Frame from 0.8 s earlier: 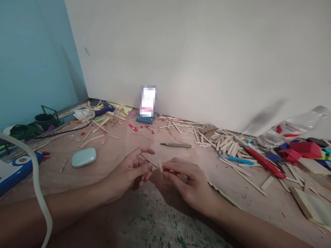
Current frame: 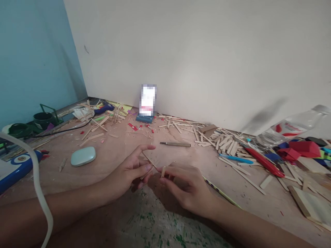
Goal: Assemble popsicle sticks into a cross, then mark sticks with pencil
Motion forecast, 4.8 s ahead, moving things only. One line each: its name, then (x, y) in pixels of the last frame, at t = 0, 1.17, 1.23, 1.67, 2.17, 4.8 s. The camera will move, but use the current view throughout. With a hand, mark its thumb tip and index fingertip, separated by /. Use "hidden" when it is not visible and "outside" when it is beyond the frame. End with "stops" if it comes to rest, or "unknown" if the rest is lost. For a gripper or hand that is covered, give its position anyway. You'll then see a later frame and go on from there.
interlocked wooden popsicle-stick cross: (155, 167) (157, 167) (157, 167) (156, 170) (155, 166) (162, 153)
right hand: (161, 178)/(160, 183) (163, 175)/(162, 183) (163, 174)/(163, 183) (158, 177)/(152, 178) (157, 178)/(151, 177) (166, 163)/(163, 159)

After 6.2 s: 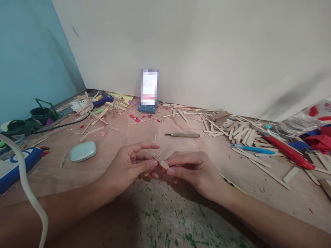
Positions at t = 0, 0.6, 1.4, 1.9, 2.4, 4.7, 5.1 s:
interlocked wooden popsicle-stick cross: (159, 161) (158, 157) (159, 159) (165, 158) (162, 158) (167, 164) (166, 158)
left hand: (162, 161)/(160, 149) (162, 163)/(158, 143) (168, 166)/(157, 141) (159, 170)/(161, 159) (156, 177)/(159, 181) (156, 159)/(160, 160) (159, 156)/(158, 159)
right hand: (166, 170)/(161, 171) (165, 166)/(163, 163) (172, 166)/(166, 167) (170, 158)/(168, 162) (168, 159)/(168, 165) (168, 162)/(166, 160) (180, 152)/(169, 147)

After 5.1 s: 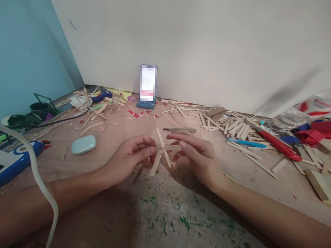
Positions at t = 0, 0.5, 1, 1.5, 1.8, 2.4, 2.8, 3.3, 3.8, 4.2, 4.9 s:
interlocked wooden popsicle-stick cross: (164, 149) (165, 158) (161, 150) (165, 150) (163, 152) (163, 156) (163, 155) (162, 153) (161, 154) (159, 152) (161, 161)
left hand: (157, 147)/(157, 151) (162, 156)/(160, 159) (156, 147)/(155, 152) (157, 148)/(150, 169) (159, 155)/(150, 175) (165, 158)/(147, 179) (162, 160)/(148, 179) (160, 157)/(155, 173) (161, 160)/(152, 174) (161, 157)/(152, 173) (157, 161)/(141, 174)
right hand: (177, 143)/(167, 139) (167, 152)/(164, 150) (168, 150)/(161, 162) (161, 162)/(164, 173) (159, 161)/(161, 171) (157, 163)/(165, 180) (158, 161)/(172, 182) (161, 158)/(160, 172) (163, 160)/(160, 173) (162, 159)/(155, 171) (167, 150)/(163, 147)

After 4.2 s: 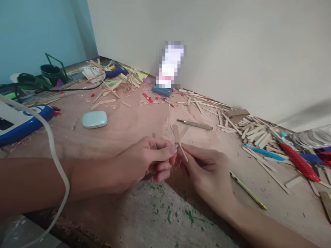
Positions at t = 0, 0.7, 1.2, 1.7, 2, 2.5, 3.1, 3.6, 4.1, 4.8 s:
interlocked wooden popsicle-stick cross: (178, 143) (181, 153) (184, 168) (174, 128) (181, 139) (179, 138) (177, 142) (177, 153) (173, 159) (178, 148)
left hand: (181, 149)/(169, 164) (178, 153)/(157, 163) (180, 167)/(160, 177) (178, 136)/(175, 147) (196, 150)/(183, 168) (175, 144)/(169, 152) (171, 148)/(162, 163) (164, 148)/(182, 150) (167, 151)/(175, 160) (165, 148)/(184, 144)
right hand: (179, 152)/(170, 162) (191, 143)/(184, 139) (189, 154)/(185, 152) (180, 150)/(179, 151) (182, 154)/(168, 156) (187, 145)/(180, 151) (184, 148)/(184, 165) (182, 154)/(181, 167) (179, 156)/(181, 173) (186, 149)/(184, 163)

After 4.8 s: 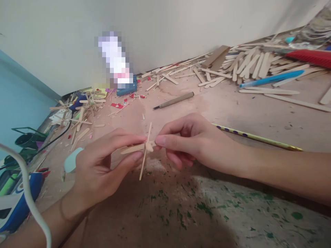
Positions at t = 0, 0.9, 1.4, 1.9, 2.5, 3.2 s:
interlocked wooden popsicle-stick cross: (147, 146) (144, 149) (142, 144) (139, 139) (146, 149) (149, 148)
left hand: (139, 153)/(148, 139) (138, 153)/(147, 146) (132, 147)/(143, 144) (127, 154)/(138, 142) (135, 151)/(141, 149) (140, 151)/(143, 150)
right hand: (154, 143)/(160, 159) (148, 149)/(161, 163) (153, 132)/(155, 143) (137, 145)/(152, 170) (135, 178)/(135, 174) (141, 181)/(145, 184)

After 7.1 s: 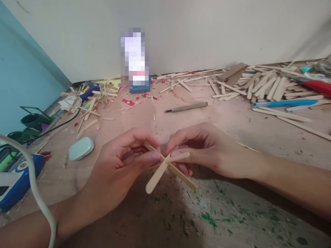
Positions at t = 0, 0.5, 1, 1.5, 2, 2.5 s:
interlocked wooden popsicle-stick cross: (167, 161) (163, 150) (162, 152) (166, 150) (168, 153) (168, 154)
right hand: (166, 158)/(166, 161) (163, 148)/(164, 158) (168, 154)/(152, 157) (168, 155)/(158, 167) (166, 157)/(155, 163) (165, 155)/(161, 168)

